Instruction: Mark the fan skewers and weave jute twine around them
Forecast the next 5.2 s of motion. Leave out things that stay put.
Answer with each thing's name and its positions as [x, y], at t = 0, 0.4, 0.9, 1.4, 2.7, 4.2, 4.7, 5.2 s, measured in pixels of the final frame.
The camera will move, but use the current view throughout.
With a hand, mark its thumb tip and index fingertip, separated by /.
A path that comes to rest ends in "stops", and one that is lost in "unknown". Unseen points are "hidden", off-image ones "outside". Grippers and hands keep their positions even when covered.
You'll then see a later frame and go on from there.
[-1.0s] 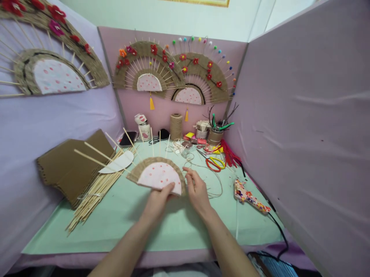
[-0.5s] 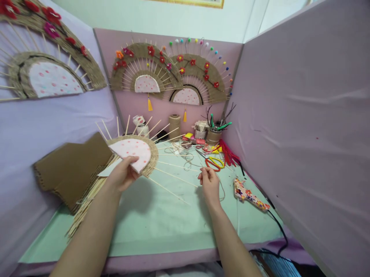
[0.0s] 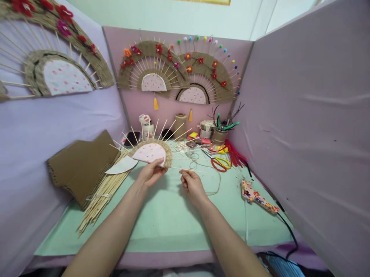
half-woven skewer fan with dotted center: [151, 151] [156, 146] [156, 154] [158, 155] [160, 165] stops
left hand: [164, 160]/[163, 153] [169, 155]/[171, 151] [172, 162]/[173, 158] [174, 163]/[174, 160] [188, 168]/[186, 170] [188, 174]/[185, 175] [190, 176]/[187, 177] [190, 176]/[188, 177]
right hand: [182, 172]/[181, 172] [185, 170]/[183, 172] [189, 168]/[187, 169] [189, 169]/[189, 168] [190, 170]/[190, 174] [189, 178]/[189, 177] [193, 177]/[193, 177] [192, 187]/[195, 181]

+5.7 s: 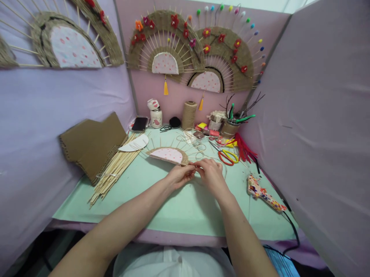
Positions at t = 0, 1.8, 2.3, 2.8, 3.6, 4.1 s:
loose strand of jute twine: [212, 162] [211, 174] [206, 170] [210, 169] stops
floral hot glue gun: [262, 192] [256, 188] [224, 185] [211, 186] [208, 184] [208, 185]
left hand: [196, 167]/[195, 165] [194, 164]/[193, 164] [194, 160]/[191, 161] [196, 161]/[193, 161] stops
right hand: [197, 166]/[192, 165] [258, 194]/[259, 186] [218, 192]/[216, 193] [206, 192]/[205, 185] [204, 189]/[204, 186] [204, 189]/[202, 186]

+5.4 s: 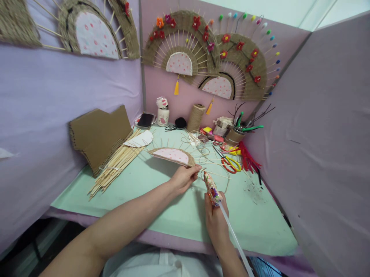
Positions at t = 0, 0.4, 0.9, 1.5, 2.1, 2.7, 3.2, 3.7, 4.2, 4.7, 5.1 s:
loose strand of jute twine: [216, 172] [216, 171] [215, 178] [219, 176] [220, 175] [215, 170] [215, 170] [214, 169] [213, 170] [213, 172] [215, 179]
floral hot glue gun: [213, 189] [214, 190] [256, 198] [262, 203] stops
left hand: [204, 166]/[199, 167] [203, 166]/[198, 166] [204, 166]/[200, 167] [198, 160]/[201, 166] [198, 161]/[201, 166] [201, 165]/[202, 168] [202, 165]/[203, 167] stops
right hand: [208, 194]/[207, 190] [211, 195]/[209, 193] [260, 204]/[263, 198] [201, 177]/[199, 173] [204, 176]/[206, 174] [208, 176]/[206, 172] [208, 174]/[205, 173] [209, 172]/[207, 172] [208, 170]/[206, 172] stops

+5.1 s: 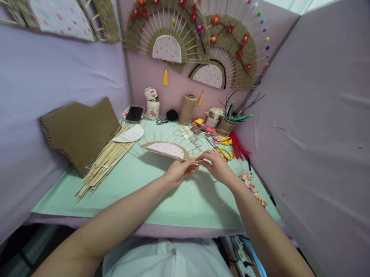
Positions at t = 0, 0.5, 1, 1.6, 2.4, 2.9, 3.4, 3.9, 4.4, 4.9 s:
right hand: [199, 160]/[197, 162] [199, 162]/[198, 163] [200, 162]/[199, 165] [205, 163]/[203, 164] [202, 166]/[200, 167] [201, 166]/[200, 167] [203, 166]/[203, 165] [201, 166]/[201, 167] stops

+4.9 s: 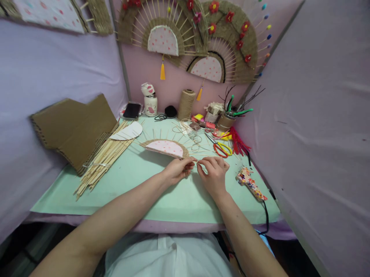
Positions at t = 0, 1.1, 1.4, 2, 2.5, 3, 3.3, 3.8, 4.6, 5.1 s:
loose strand of jute twine: [205, 162] [204, 162] [204, 163] [204, 163] [204, 162] [205, 164] [206, 167] [210, 170] stops
left hand: [197, 158]/[196, 160] [195, 158]/[196, 160] [195, 157]/[196, 158] [194, 157]/[196, 158] [194, 158]/[196, 159] [193, 160]/[195, 158] [194, 159]/[195, 157] [195, 158]/[197, 156] [194, 165]/[194, 165] [198, 167]/[196, 167]
right hand: [199, 163]/[199, 163] [200, 163]/[200, 162] [200, 163]/[199, 163] [201, 163]/[199, 162] [200, 163]/[200, 162] [201, 164]/[199, 164] [207, 163]/[206, 161] [216, 163]/[216, 161] [201, 163]/[200, 165] [202, 163]/[200, 165]

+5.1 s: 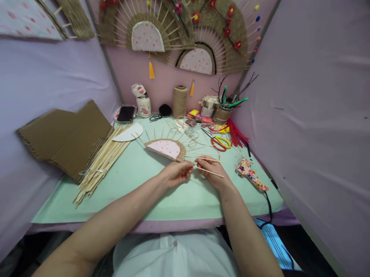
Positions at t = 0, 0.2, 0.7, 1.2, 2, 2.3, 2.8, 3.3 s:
loose strand of jute twine: [204, 165] [205, 165] [205, 167] [210, 172] [211, 171] [211, 169] [206, 171] [208, 163]
floral hot glue gun: [250, 174] [250, 174] [250, 174] [245, 169] [249, 167] [252, 166] [233, 176] [221, 173]
left hand: [194, 164]/[192, 164] [192, 164]/[191, 164] [190, 164]/[193, 162] [187, 161]/[191, 162] [175, 153]/[180, 158] [173, 152]/[179, 155] [180, 160]/[181, 161] [183, 164]/[184, 163]
right hand: [197, 160]/[196, 161] [199, 159]/[198, 162] [203, 161]/[201, 161] [240, 169]/[239, 163] unknown

